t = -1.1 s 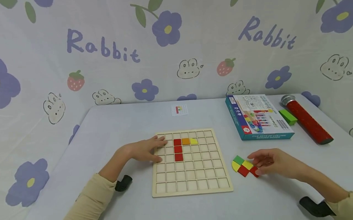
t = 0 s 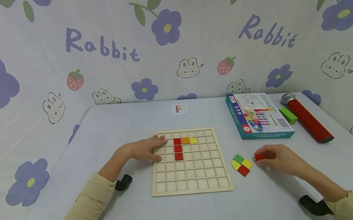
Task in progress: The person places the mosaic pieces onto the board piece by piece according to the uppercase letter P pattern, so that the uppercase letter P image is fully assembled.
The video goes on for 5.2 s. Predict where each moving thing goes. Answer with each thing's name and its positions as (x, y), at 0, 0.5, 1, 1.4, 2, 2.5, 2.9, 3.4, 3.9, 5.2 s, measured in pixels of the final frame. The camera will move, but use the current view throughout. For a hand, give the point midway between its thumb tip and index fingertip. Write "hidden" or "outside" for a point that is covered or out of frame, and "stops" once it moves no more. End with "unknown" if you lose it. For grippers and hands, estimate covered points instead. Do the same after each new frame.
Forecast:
red square tile: (260, 157) (246, 153) (222, 155) (208, 157) (188, 161) (182, 163) stops
right hand: (250, 155) (239, 149) (220, 150) (207, 152) (189, 155) (184, 156) (183, 156) (189, 152) (211, 145) (246, 156)

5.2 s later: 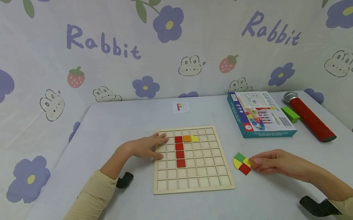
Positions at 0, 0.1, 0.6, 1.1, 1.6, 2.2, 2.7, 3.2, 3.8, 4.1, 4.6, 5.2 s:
red square tile: (245, 169) (245, 169) (245, 169) (245, 168) (250, 161) (229, 161) (208, 164) (190, 170) (183, 173) stops
green square tile: (239, 157) (238, 155) (233, 151) stops
yellow square tile: (247, 162) (246, 160) (241, 157) stops
right hand: (248, 155) (247, 154) (240, 157) (237, 162) (241, 158) (226, 155) (207, 158) (191, 162) (185, 164) (185, 162) (187, 161) (210, 157)

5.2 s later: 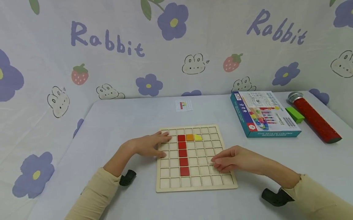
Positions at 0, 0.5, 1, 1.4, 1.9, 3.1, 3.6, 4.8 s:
green square tile: (236, 151) (236, 151) (236, 151) (236, 151) (233, 147) (221, 143) (204, 147) (192, 153)
right hand: (213, 156) (233, 141) (236, 138) (231, 144) (228, 142) (219, 138) (205, 141) (194, 145)

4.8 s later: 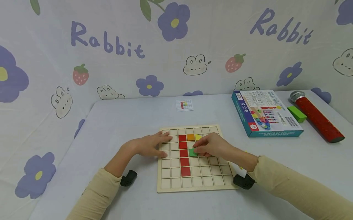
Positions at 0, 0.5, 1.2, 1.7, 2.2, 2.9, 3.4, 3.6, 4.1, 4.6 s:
yellow quarter-circle tile: (242, 164) (242, 164) (242, 164) (242, 164) (242, 164) (244, 156) (235, 150) (231, 150) (218, 150) (210, 150)
right hand: (195, 145) (199, 143) (222, 143) (231, 150) (235, 156) (236, 153) (232, 145) (228, 145) (216, 144) (208, 144)

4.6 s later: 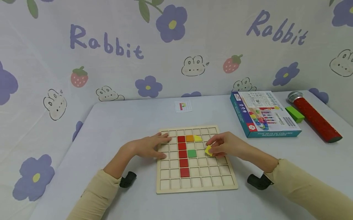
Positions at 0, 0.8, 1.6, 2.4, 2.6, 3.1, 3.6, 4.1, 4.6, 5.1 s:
yellow quarter-circle tile: (208, 151) (201, 152) stops
yellow square tile: (252, 157) (252, 157) (252, 157) (252, 157) (252, 157) (252, 157) (256, 157) (258, 153) (236, 144) (214, 143)
right hand: (207, 144) (201, 146) (206, 143) (232, 134) (236, 135) (244, 143) (244, 150) (246, 146) (232, 138) (214, 137)

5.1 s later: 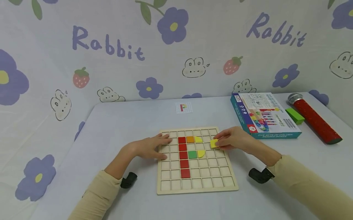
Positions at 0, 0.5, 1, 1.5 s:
yellow square tile: (215, 144) (204, 145) (201, 146) (200, 146)
right hand: (214, 138) (205, 139) (202, 140) (205, 138)

